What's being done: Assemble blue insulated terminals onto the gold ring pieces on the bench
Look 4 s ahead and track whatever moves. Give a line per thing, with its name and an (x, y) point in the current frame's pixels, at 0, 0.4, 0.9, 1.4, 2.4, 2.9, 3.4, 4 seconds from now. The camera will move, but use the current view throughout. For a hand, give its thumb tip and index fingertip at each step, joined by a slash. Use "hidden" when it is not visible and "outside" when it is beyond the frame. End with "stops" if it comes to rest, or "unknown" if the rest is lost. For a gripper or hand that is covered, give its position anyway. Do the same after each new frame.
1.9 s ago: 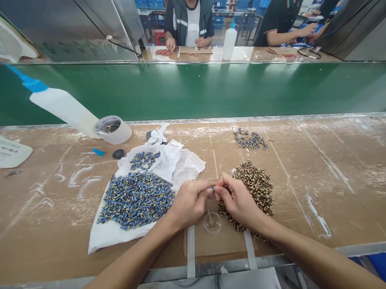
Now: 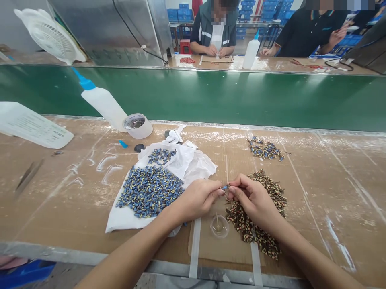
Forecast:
blue terminal with gold piece attached: (226, 188) (223, 189) (225, 194) (221, 195) (227, 182) (225, 174) (246, 154) hidden
left hand: (221, 192)/(218, 202) (221, 193)/(217, 203) (221, 197)/(221, 204) (219, 199)/(218, 205) (201, 168)/(201, 177) (209, 178)/(211, 184) (207, 171)/(207, 178) (157, 152)/(157, 149)
right hand: (231, 188)/(231, 195) (229, 190)/(227, 194) (229, 193)/(229, 201) (228, 194)/(227, 202) (233, 180)/(228, 180) (231, 178)/(230, 181) (250, 158)/(247, 165) (289, 140)/(281, 143)

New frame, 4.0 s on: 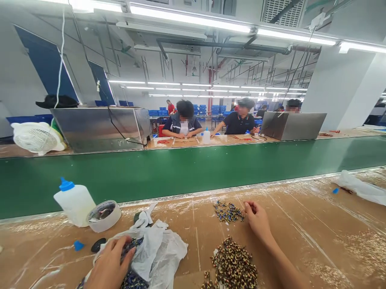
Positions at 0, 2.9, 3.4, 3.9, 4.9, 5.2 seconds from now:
right hand: (245, 203)/(243, 205) (236, 202)/(237, 198) (240, 207)/(238, 211) (240, 210)/(239, 213) (236, 214)/(235, 214) outside

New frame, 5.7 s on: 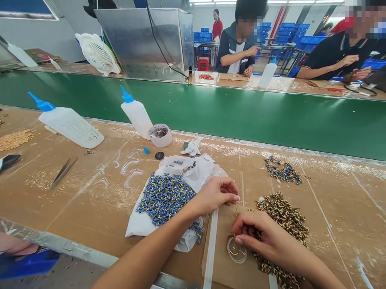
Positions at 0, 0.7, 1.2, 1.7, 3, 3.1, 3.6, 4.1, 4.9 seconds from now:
thin wooden glue pick: (234, 243) (238, 245) (241, 246) (240, 244) (244, 196) (245, 195) (245, 198) (244, 198) hidden
left hand: (244, 200)/(240, 198) (244, 200)/(241, 198) (242, 197)/(241, 196) (242, 197)/(241, 195) (245, 207)/(240, 206) (244, 206)/(239, 206) (244, 206)/(237, 208) (244, 206)/(238, 208) (239, 204)/(238, 203)
right hand: (236, 238)/(236, 242) (237, 237)/(239, 243) (240, 241)/(243, 248) (240, 238)/(241, 243) (252, 195)/(249, 196) (252, 196)/(248, 197) (250, 202)/(246, 203) (252, 202)/(247, 203) (255, 213)/(246, 211)

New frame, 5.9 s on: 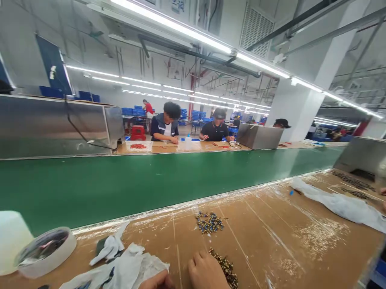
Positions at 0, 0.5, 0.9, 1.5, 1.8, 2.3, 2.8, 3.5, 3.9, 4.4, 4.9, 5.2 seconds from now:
blue insulated terminal: hidden hidden hidden (176, 276) (177, 280) (178, 282) (179, 281) outside (179, 288) (181, 280) (179, 283) (179, 288)
gold ring piece: hidden hidden hidden (185, 261) (184, 267) (181, 276) (183, 276) outside (183, 283) (184, 275) (182, 279) (183, 284)
right hand: (193, 271)/(192, 270) (201, 266)/(199, 260) (195, 251)/(187, 252) (186, 265)/(186, 265) (184, 270)/(184, 270) (183, 279)/(182, 280) (187, 280)/(184, 281) outside (186, 285)/outside (185, 278)/(184, 281) (184, 280)/(182, 286) (183, 285)/outside

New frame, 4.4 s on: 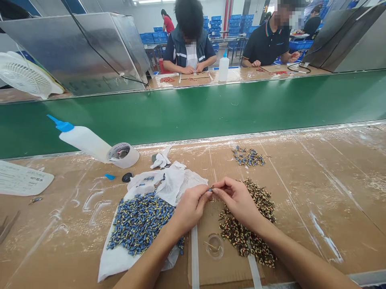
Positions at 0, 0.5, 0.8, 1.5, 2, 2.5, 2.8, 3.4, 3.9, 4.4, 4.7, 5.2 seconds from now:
left hand: (211, 192)/(213, 201) (208, 193)/(207, 205) (206, 197)/(208, 207) (207, 196)/(210, 207) (208, 195)/(207, 206) (207, 196)/(208, 206) (207, 200)/(211, 205) (207, 192)/(206, 203) (211, 193)/(210, 205) (211, 196)/(214, 204) (210, 194)/(209, 207) (212, 194)/(210, 208)
right hand: (215, 190)/(213, 191) (213, 191)/(211, 194) (213, 193)/(213, 201) (212, 192)/(213, 199) (212, 190)/(213, 194) (211, 193)/(214, 200) (213, 195)/(216, 203) (214, 187)/(212, 193) (213, 187)/(215, 197) (214, 190)/(217, 199) (214, 189)/(215, 199) (213, 191)/(213, 198)

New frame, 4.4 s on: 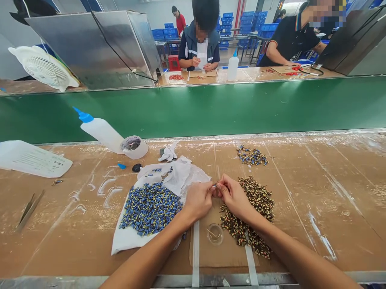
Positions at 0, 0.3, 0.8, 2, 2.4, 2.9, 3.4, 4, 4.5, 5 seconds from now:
left hand: (214, 189)/(216, 197) (213, 187)/(212, 199) (215, 187)/(212, 200) (154, 186)/(148, 189) (161, 176)/(157, 181) (158, 187)/(154, 189) (163, 183)/(162, 184) (200, 187)/(204, 189) (213, 191)/(218, 192) (214, 189)/(216, 189)
right hand: (217, 184)/(219, 192) (217, 182)/(217, 192) (216, 183)/(216, 190) (255, 159)/(254, 162) (246, 165)/(245, 167) (231, 177)/(230, 181) (228, 181)/(226, 186) (208, 236)/(206, 229) (217, 227)/(217, 230) (214, 227)/(218, 230)

